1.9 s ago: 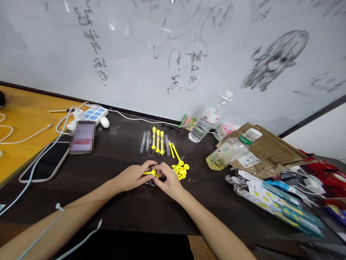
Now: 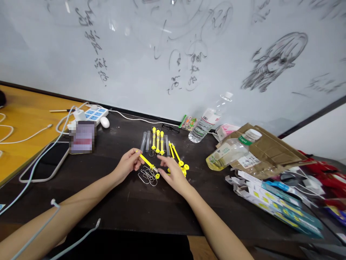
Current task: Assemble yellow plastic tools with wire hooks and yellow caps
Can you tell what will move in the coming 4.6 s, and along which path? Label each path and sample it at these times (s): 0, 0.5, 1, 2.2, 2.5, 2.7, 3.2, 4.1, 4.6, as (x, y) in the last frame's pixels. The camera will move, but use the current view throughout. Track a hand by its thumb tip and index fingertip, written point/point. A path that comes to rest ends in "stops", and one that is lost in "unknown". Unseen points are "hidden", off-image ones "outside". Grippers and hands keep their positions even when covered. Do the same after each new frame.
yellow rod with metal spring: (149, 163) (159, 171) (181, 148) (178, 152) stops
clear tube tool with yellow caps and wire hook: (154, 139) (154, 139) (154, 139) (154, 139) (154, 134) (154, 130) (162, 157) (169, 152) (166, 172)
clear tube tool with yellow caps and wire hook: (158, 142) (158, 142) (158, 142) (158, 142) (158, 142) (158, 142) (158, 142) (144, 153) (147, 149)
left hand: (143, 151)/(142, 154) (151, 161)/(149, 163) (145, 163)/(148, 161) (155, 142)/(151, 142) (154, 136)/(150, 142) (149, 141)/(147, 142) (142, 158)/(145, 157) (139, 150)/(143, 148) (146, 160)/(149, 148)
right hand: (160, 169)/(157, 158) (158, 173)/(153, 170) (179, 152)/(183, 153) (182, 148)/(179, 149) (183, 148)/(180, 148) (183, 148)/(180, 148) (193, 146)/(182, 146) (181, 148)/(179, 151) (178, 153)/(173, 162)

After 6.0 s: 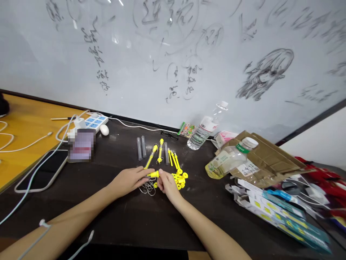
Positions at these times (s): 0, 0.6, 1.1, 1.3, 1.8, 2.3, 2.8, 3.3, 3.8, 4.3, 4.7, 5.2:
right hand: (160, 169)/(162, 184) (158, 173)/(162, 182) (160, 173)/(163, 181) (160, 174)/(161, 180) (160, 175)/(160, 177) (162, 179)/(159, 176) (160, 174)/(159, 172) (161, 177)/(160, 177) (161, 180)/(160, 179) (162, 181)/(162, 182) (159, 175)/(159, 175) (161, 177)/(158, 175)

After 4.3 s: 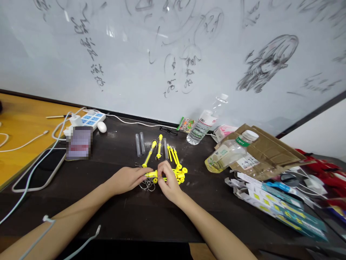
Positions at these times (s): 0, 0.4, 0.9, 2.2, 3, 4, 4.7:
right hand: (161, 177)/(160, 178) (158, 171)/(158, 171) (159, 173)/(156, 171) (158, 172)/(156, 170) stops

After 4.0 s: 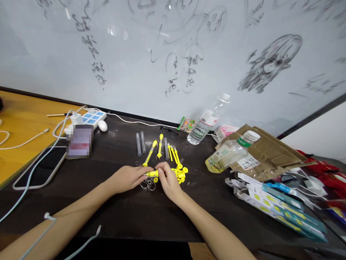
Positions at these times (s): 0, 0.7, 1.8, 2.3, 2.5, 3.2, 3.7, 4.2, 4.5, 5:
left hand: (147, 177)/(152, 171) (147, 177)/(152, 171) (146, 176)/(152, 170) (147, 177)/(152, 170) (147, 177)/(152, 171) (146, 174)/(151, 168) (145, 172)/(150, 165) stops
right hand: (160, 169)/(155, 170) (159, 169)/(155, 171) (159, 171)/(156, 169) (159, 169)/(155, 170) (160, 169)/(155, 169) (160, 172)/(157, 168) (161, 166)/(162, 164) (161, 168)/(161, 169) (164, 170)/(162, 171) (160, 172)/(159, 172)

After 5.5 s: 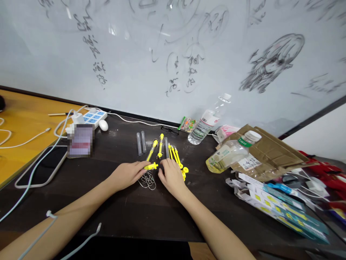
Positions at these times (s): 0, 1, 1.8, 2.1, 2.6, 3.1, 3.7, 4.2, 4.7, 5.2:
clear tube tool with yellow caps and wire hook: (147, 168) (147, 171) (150, 170) (150, 172) (148, 169) (148, 174) (148, 177) (148, 175) stops
left hand: (145, 170)/(150, 164) (147, 174)/(151, 167) (149, 175)/(151, 167) (149, 177)/(151, 168) (148, 173)/(150, 169) (151, 178)/(150, 176) (152, 180)/(150, 180) (152, 178)/(151, 178) (152, 179)/(150, 178) (153, 176)/(151, 176)
right hand: (162, 169)/(160, 167) (154, 172)/(155, 171) (153, 175)/(154, 180) (153, 177)/(153, 181) (155, 173)/(156, 173) (155, 173)/(151, 171) (155, 173)/(151, 174) (154, 172)/(153, 172) stops

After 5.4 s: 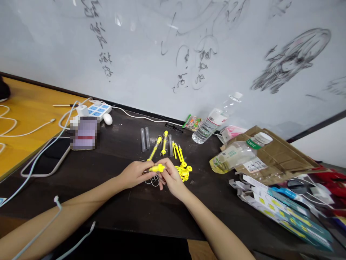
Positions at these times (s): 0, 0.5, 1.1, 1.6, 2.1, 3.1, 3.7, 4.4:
left hand: (156, 173)/(154, 174) (159, 174)/(159, 168) (156, 168)/(157, 159) (154, 169)/(158, 161) (156, 172)/(157, 171) (156, 175)/(152, 174) (156, 174)/(152, 173) (153, 167)/(149, 169)
right hand: (160, 168)/(157, 167) (162, 167)/(158, 167) (159, 169)/(159, 171) (160, 172)/(155, 171) (163, 167)/(163, 167) (159, 168)/(155, 167) (158, 168)/(156, 167) (159, 167)/(158, 167)

